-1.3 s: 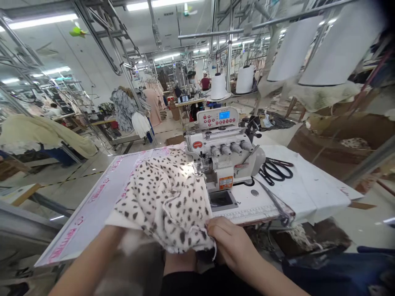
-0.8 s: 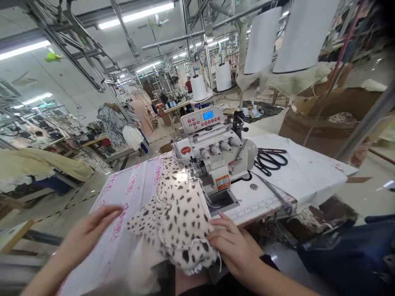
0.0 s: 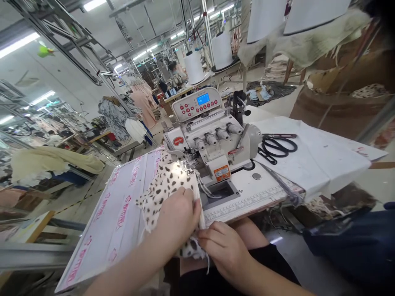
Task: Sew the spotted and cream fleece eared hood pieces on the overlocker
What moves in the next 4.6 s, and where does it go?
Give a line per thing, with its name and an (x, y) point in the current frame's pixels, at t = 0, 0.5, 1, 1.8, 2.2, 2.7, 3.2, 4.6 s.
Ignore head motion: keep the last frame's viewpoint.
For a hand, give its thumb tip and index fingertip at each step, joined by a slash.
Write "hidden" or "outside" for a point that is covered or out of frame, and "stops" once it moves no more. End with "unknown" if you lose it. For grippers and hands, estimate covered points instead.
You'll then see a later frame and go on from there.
spotted and cream fleece hood: (168, 196) (175, 191) (176, 209) (178, 206) (175, 204) (176, 203) (176, 205) (173, 204)
left hand: (198, 200)/(194, 206) (199, 199)/(196, 206) (192, 202)/(197, 190) (167, 194)/(168, 197) (164, 192)/(165, 192) (184, 194)/(190, 186) (184, 196)/(194, 190) (186, 191)/(189, 181)
right hand: (206, 245)/(198, 249) (204, 243)/(197, 246) (208, 241)/(202, 245) (207, 225)/(201, 228) (202, 226)/(196, 229) (205, 219)/(197, 227) (199, 222)/(192, 231) (205, 202)/(198, 209)

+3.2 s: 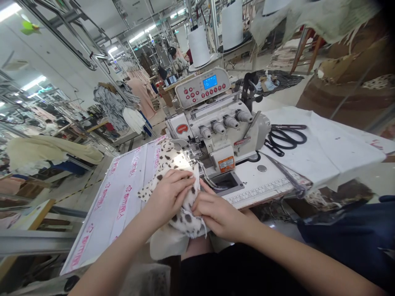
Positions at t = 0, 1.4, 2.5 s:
spotted and cream fleece hood: (179, 196) (176, 195) (171, 193)
left hand: (188, 187)/(198, 181) (189, 182)/(192, 172) (175, 161)/(176, 159)
right hand: (203, 213)/(197, 222) (211, 194)/(203, 200) (206, 182)/(200, 173)

